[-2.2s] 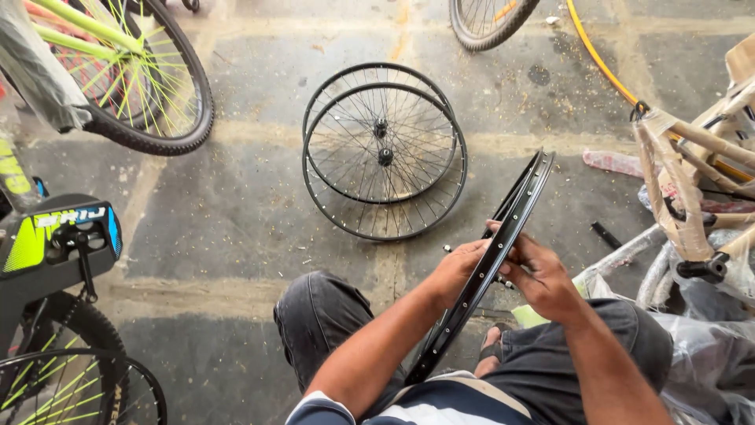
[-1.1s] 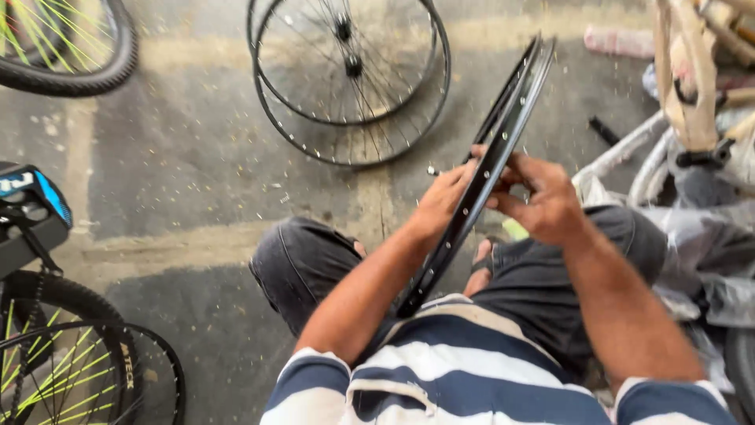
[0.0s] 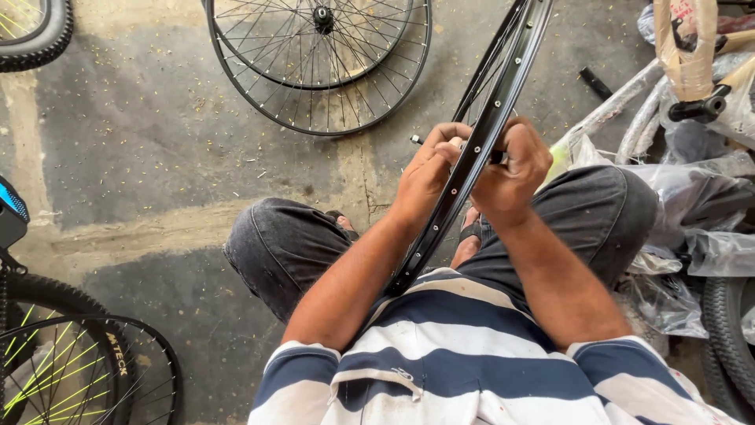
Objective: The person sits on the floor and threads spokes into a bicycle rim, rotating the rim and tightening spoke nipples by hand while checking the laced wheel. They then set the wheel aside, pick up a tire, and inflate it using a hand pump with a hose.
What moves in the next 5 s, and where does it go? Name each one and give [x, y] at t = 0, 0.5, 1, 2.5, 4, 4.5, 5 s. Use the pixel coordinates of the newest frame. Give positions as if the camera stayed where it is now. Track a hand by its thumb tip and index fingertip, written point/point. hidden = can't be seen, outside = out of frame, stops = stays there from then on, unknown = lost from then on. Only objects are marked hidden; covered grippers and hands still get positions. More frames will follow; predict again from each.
black spoked bicycle wheel: [467, 144] [458, 142] [464, 138] [469, 119] [479, 142] [470, 148] [460, 157]
left hand: [454, 143]/[469, 139] [462, 123]/[493, 139] [448, 106]/[468, 87] [442, 241]/[429, 174] [472, 214]/[450, 135] [409, 167]/[433, 147] [441, 160]/[462, 166]
right hand: [445, 145]/[489, 147] [480, 159]/[463, 121] [465, 141]/[482, 137] [468, 155]/[463, 136] [450, 186]/[430, 160] [452, 184]/[469, 157] [654, 151]/[686, 114]

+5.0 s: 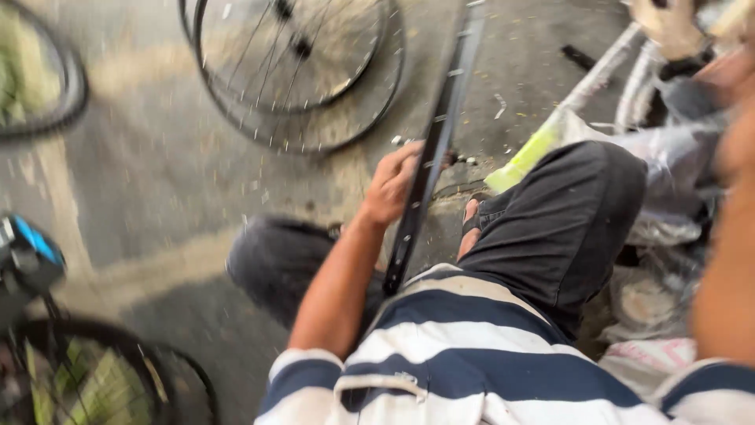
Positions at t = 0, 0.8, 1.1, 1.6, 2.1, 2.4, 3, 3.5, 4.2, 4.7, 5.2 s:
black spoked bicycle wheel: [434, 148] [436, 131] [429, 122] [413, 93] [396, 41] [396, 18] [417, 47] [392, 105] [402, 97] [370, 108] [248, 126]
black spoked bicycle wheel: [302, 48] [302, 48] [302, 48] [302, 48] [289, 31] [283, 38] [218, 249] [250, 309] stops
black spoked bicycle wheel: [283, 11] [283, 11] [283, 11] [283, 11] [283, 11] outside [204, 211] [228, 285] stops
small metal spoke key: hidden [450, 158] [435, 143] [431, 118] [427, 94] [418, 78] hidden hidden hidden hidden [159, 164]
left hand: [415, 154]/[439, 156] [418, 150]/[449, 150] [432, 148]/[459, 135] [377, 118]/[375, 94] [299, 77]/[276, 66] [285, 82]/[269, 79] [222, 274]/[213, 292] [286, 319]/[262, 332] [436, 174]/[387, 96] [345, 122]/[332, 129] [142, 137]/[156, 142]
right hand: [633, 108]/[657, 62] [417, 156]/[454, 154] [438, 161]/[437, 124] [443, 98]/[441, 95] [433, 97]/[443, 85] [420, 83]/[433, 71] [440, 51]/[444, 48] [387, 84]/[406, 80] [411, 126]/[421, 110] [350, 180]/[345, 129] [563, 81]/[589, 44]

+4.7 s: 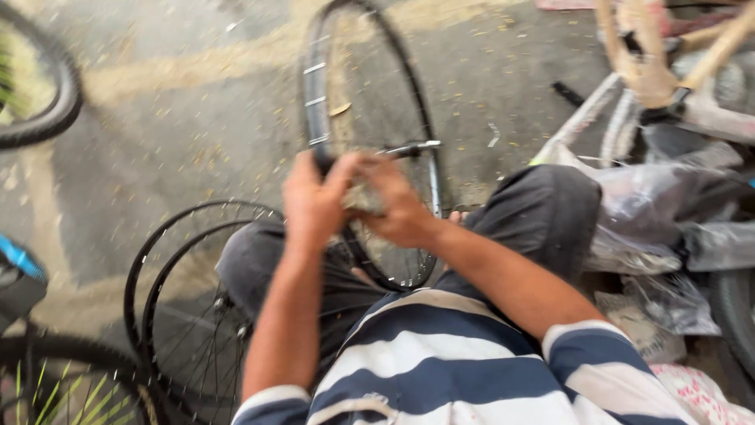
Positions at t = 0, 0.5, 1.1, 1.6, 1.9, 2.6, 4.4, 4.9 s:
black spoked bicycle wheel: [375, 148] [248, 153] [135, 222] [128, 228] [139, 225] [154, 203] [220, 90] [220, 90]
old bicycle with rusty wheels and worn tires: hidden outside outside outside outside outside [306, 25] outside
small metal spoke key: hidden [155, 188] [168, 238] [176, 273] [181, 291] [198, 280] hidden hidden
left hand: [349, 158]/[335, 163] [139, 160]/[153, 165] [128, 276]/[142, 270] [161, 276]/[151, 284] [172, 277]/[178, 271] [194, 271]/[194, 276] [339, 121]/[310, 108] [308, 132]/[279, 125]
right hand: [352, 214]/[349, 165] [557, 130]/[582, 99] [709, 39]/[747, 6] [399, 135]/[400, 102] [319, 201]/[313, 169] [323, 195]/[330, 159] unknown

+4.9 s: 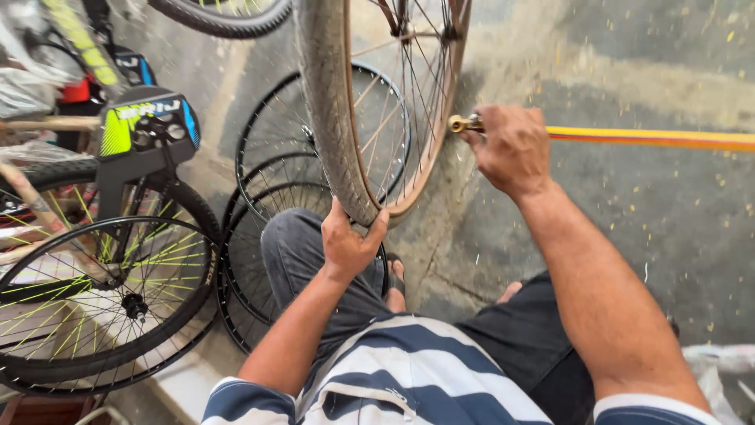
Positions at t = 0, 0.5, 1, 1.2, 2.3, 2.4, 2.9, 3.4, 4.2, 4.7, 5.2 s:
yellow air hose with brass nozzle: [625, 137] [695, 136] [694, 145] [697, 152] [705, 168] [665, 180] [653, 210] [647, 204] [646, 196] [665, 190] [668, 191]
old bicycle with rusty wheels and worn tires: [377, 89] [374, 117] [447, 145] [489, 157] [431, 161] [434, 158] [431, 158] [428, 156] [421, 153] [433, 115] [449, 109]
left hand: [386, 213]/[366, 191] [373, 177]/[337, 141] [446, 253]/[418, 207] [481, 257]/[468, 216] [428, 160]/[393, 120] [428, 144]/[396, 97] [455, 251]/[460, 199] [471, 261]/[486, 189] [468, 261]/[469, 177] [461, 252]/[471, 194] [411, 180]/[421, 161]
right hand: [463, 132]/[478, 112] [521, 88]/[551, 69] [526, 105]/[544, 86] [527, 110]/[538, 96] [546, 118]/[556, 128] [500, 155]/[513, 158] [465, 190]/[479, 197] [457, 190]/[475, 197] [454, 197]/[477, 202] [457, 191]/[470, 192] [455, 187]/[472, 191]

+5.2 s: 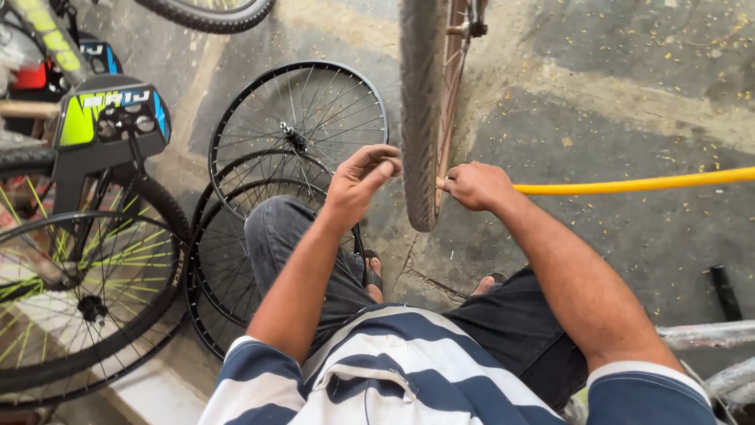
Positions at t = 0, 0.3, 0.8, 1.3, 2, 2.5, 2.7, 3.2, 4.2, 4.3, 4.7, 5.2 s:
yellow air hose with brass nozzle: [619, 185] [617, 184] [621, 183] [629, 185] [603, 193] [605, 193] [608, 189] [622, 183] [606, 213] [584, 207] [565, 216] [566, 194]
old bicycle with rusty wheels and worn tires: [431, 106] [436, 103] [440, 102] [424, 107] [413, 153] [415, 155] [415, 152] [443, 132] [452, 139] [451, 142] [488, 126] [476, 129]
left hand: [394, 172]/[404, 155] [402, 169]/[437, 166] [407, 171]/[439, 177] [441, 248]/[448, 191] [447, 245]/[447, 200] [445, 247]/[450, 196] [436, 250]/[440, 207] [402, 175]/[427, 164] [427, 175]/[455, 182] [410, 167]/[437, 167] [422, 224]/[418, 163] [442, 234]/[422, 151]
right hand: [434, 182]/[449, 187] [442, 186]/[449, 185] [435, 181]/[451, 186] [435, 184]/[449, 186] [428, 186]/[448, 190] [434, 188]/[451, 191] [435, 186]/[452, 189] [457, 162]/[470, 154] [450, 173]/[458, 168] [446, 168]/[455, 162] [447, 153]/[452, 137] [438, 165]/[446, 162]

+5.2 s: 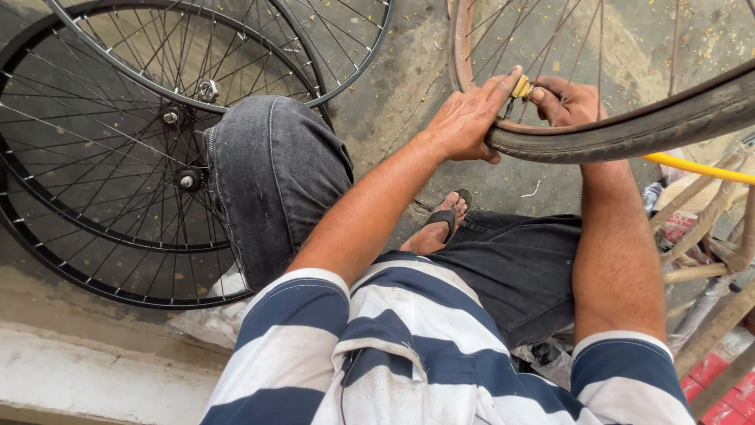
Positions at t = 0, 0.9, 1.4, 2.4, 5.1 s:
yellow air hose with brass nozzle: [696, 169] [731, 157] [734, 158] [735, 224] hidden
old bicycle with rusty wheels and worn tires: [590, 53] [603, 38] outside outside hidden
left hand: [494, 163]/[522, 59] [493, 163]/[523, 71] [492, 162]/[524, 66] [617, 115]/[622, 106] [441, 160]/[437, 146]
right hand: [530, 84]/[528, 79] [528, 92]/[528, 83] [516, 104]/[520, 84] [619, 109]/[636, 94] unknown

